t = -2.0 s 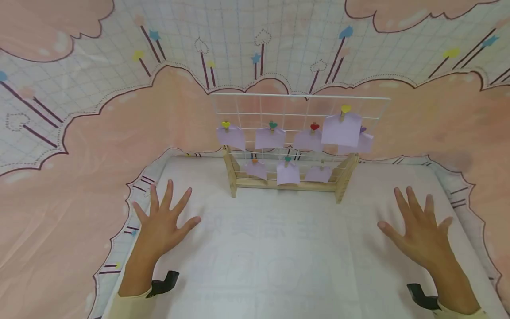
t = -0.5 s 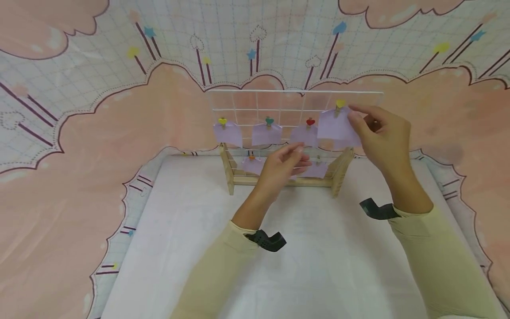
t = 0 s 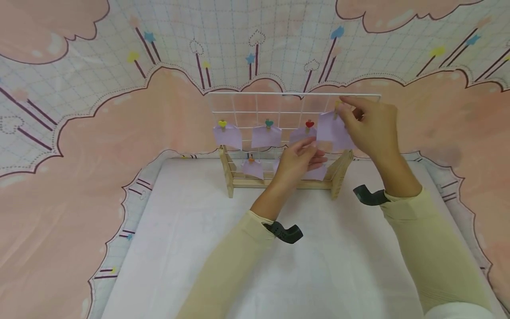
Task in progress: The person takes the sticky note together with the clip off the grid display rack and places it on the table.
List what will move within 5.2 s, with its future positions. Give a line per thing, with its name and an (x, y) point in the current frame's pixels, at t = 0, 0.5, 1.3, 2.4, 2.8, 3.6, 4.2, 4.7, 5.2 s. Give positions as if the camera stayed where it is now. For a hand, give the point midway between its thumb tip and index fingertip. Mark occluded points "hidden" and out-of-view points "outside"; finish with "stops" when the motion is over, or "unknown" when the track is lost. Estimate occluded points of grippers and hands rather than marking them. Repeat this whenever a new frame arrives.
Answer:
purple sticky note: (333, 128) (332, 127) (332, 128) (312, 143) (299, 152) (258, 177) (242, 196) (232, 202) (230, 204)
yellow heart wooden clip: (338, 107) (338, 107) (338, 109) (344, 116) (343, 132) (342, 161) (336, 188) (336, 195) (335, 202)
left hand: (311, 142) (317, 140) (316, 139) (294, 156) (280, 165) (242, 189) (226, 208) (219, 214) (217, 216)
right hand: (333, 101) (332, 102) (332, 105) (343, 110) (340, 129) (338, 160) (335, 184) (335, 193) (333, 202)

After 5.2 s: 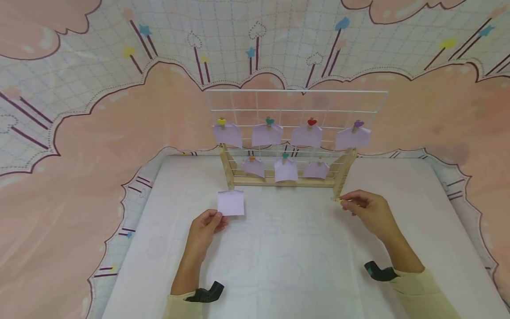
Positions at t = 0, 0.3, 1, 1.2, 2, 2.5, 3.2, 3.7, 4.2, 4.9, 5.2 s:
yellow heart wooden clip: (338, 200) (335, 204) (332, 210) stops
left hand: (218, 214) (218, 216) (218, 220) (218, 221) (218, 221) (216, 219) (213, 219) (213, 219) (214, 218) (261, 197) (287, 183)
right hand: (336, 201) (334, 205) (330, 211) (330, 211) (330, 213) (329, 213) (330, 212) (331, 211) (335, 205) (346, 179) (354, 159)

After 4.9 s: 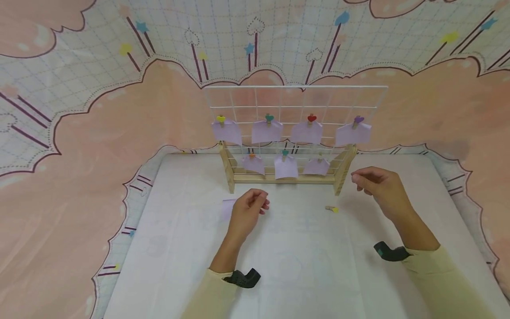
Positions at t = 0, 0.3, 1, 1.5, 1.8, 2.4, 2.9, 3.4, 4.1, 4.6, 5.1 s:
purple sticky note: (353, 134) (353, 134) (353, 134) (351, 134) (350, 134) (349, 132) (349, 135) (351, 141) (324, 155) (290, 171) (253, 193)
purple heart wooden clip: (358, 121) (358, 121) (358, 121) (356, 116) (356, 115) (356, 118) (356, 119) (361, 120) (360, 141) (352, 162) (344, 186)
left hand: (262, 195) (287, 181) (328, 148) (335, 142) (333, 143) (336, 142) (335, 143) (333, 147) (306, 160) (274, 178) (240, 201)
right hand: (346, 176) (354, 156) (357, 121) (352, 112) (350, 112) (350, 116) (351, 114) (359, 112) (360, 137) (350, 164) (339, 187)

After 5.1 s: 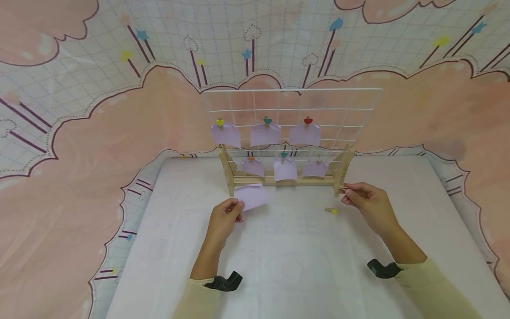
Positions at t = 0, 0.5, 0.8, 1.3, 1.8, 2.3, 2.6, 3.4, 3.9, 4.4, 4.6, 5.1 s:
purple sticky note: (252, 197) (228, 209) (227, 210) (231, 213) (233, 213) (232, 214) (232, 215) (232, 212) (232, 213) (228, 214) stops
purple heart wooden clip: (343, 189) (339, 202) (334, 210) (332, 212) (330, 217) (330, 218) (330, 218) (330, 215) (330, 215) (329, 221) stops
left hand: (239, 204) (218, 217) (216, 219) (218, 220) (219, 221) (219, 222) (219, 222) (219, 223) (219, 223) (218, 222) (217, 220) (228, 203)
right hand: (338, 190) (334, 204) (330, 211) (330, 216) (330, 219) (329, 219) (328, 218) (329, 216) (329, 215) (329, 215) (330, 215) (327, 199)

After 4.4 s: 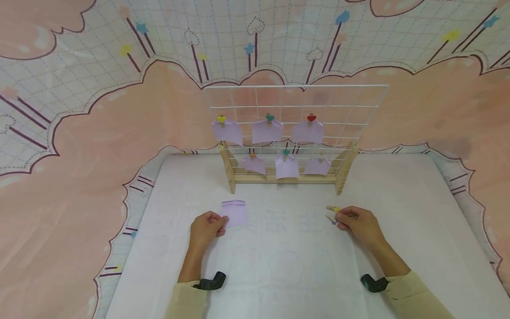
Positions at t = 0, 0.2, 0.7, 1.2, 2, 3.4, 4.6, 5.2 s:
purple sticky note: (308, 132) (308, 132) (308, 132) (308, 132) (308, 132) (305, 134) (306, 136) (298, 144)
left hand: (219, 220) (218, 218) (229, 201) (262, 168) (292, 139) (295, 142) (289, 143) (281, 150)
right hand: (331, 213) (332, 213) (329, 197) (319, 166) (305, 120) (300, 120) (303, 114) (312, 120)

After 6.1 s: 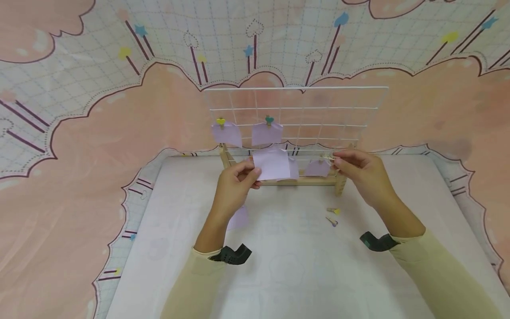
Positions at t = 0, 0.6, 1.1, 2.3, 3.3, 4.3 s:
purple sticky note: (272, 165) (245, 182) (234, 200) (232, 221) stops
red heart wooden clip: (329, 159) (330, 187) (332, 209) (329, 219) (332, 224) (330, 223)
left hand: (255, 171) (231, 190) (220, 207) (218, 226) stops
right hand: (328, 159) (329, 187) (331, 209) (328, 221) stops

